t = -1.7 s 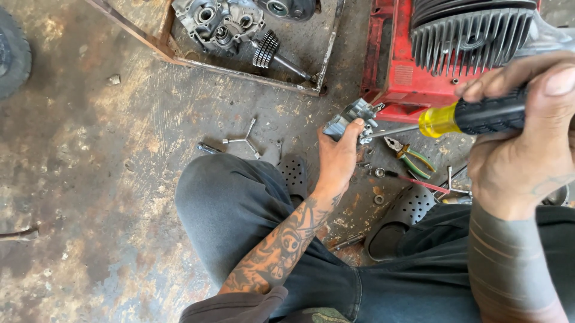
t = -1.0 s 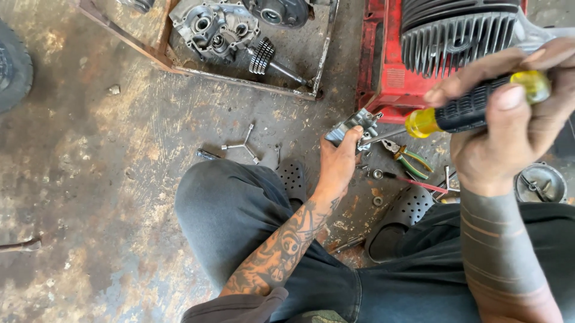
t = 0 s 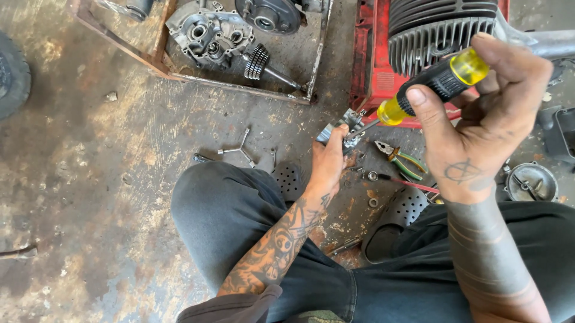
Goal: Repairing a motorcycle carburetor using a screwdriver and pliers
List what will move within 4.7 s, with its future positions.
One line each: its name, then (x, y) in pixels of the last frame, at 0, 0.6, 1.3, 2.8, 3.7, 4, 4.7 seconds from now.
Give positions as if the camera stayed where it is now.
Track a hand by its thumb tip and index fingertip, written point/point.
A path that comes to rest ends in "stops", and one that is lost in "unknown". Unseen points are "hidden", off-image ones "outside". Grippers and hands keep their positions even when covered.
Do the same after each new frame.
yellow and black screwdriver: (417, 98) (400, 103) (395, 101) (411, 102) (400, 104) (402, 112) (400, 108)
right hand: (416, 91)/(485, 47) (407, 104)/(455, 45) (405, 106)/(457, 23) (405, 94)/(451, 43) (423, 97)/(444, 47) (415, 95)/(438, 55) (411, 98)/(435, 58)

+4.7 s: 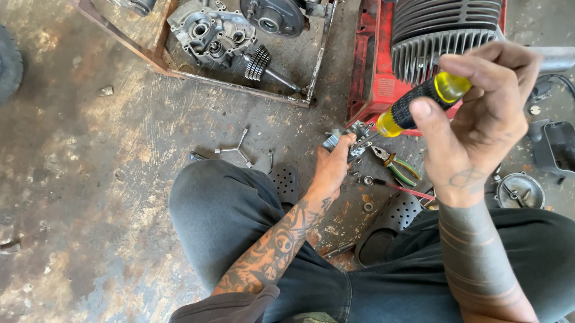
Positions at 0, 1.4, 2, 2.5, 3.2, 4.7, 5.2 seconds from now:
yellow and black screwdriver: (409, 109) (416, 110) (416, 104) (421, 103) (419, 101) (427, 102) (423, 106)
right hand: (419, 100)/(443, 63) (445, 102)/(464, 63) (449, 95)/(485, 36) (471, 92)/(481, 36) (459, 93)/(484, 28) (483, 90)/(491, 37) (445, 89)/(483, 43)

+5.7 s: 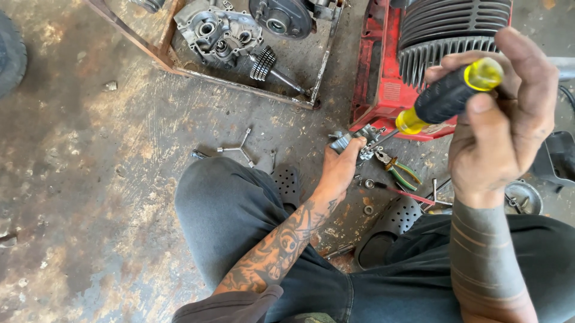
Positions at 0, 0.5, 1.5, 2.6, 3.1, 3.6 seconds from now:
small metal carburetor: (359, 142) (360, 140) (352, 132) stops
yellow and black screwdriver: (431, 107) (432, 107) (391, 140) (381, 141) stops
left hand: (360, 140)/(360, 148) (362, 139)/(351, 144) (355, 129)/(360, 138) (354, 127)/(361, 133) (355, 126)/(348, 136) (355, 129)/(359, 133)
right hand: (470, 99)/(500, 37) (468, 106)/(490, 45) (376, 152)/(366, 132) (367, 144)/(358, 133) (364, 143)/(361, 129) (368, 149)/(361, 134)

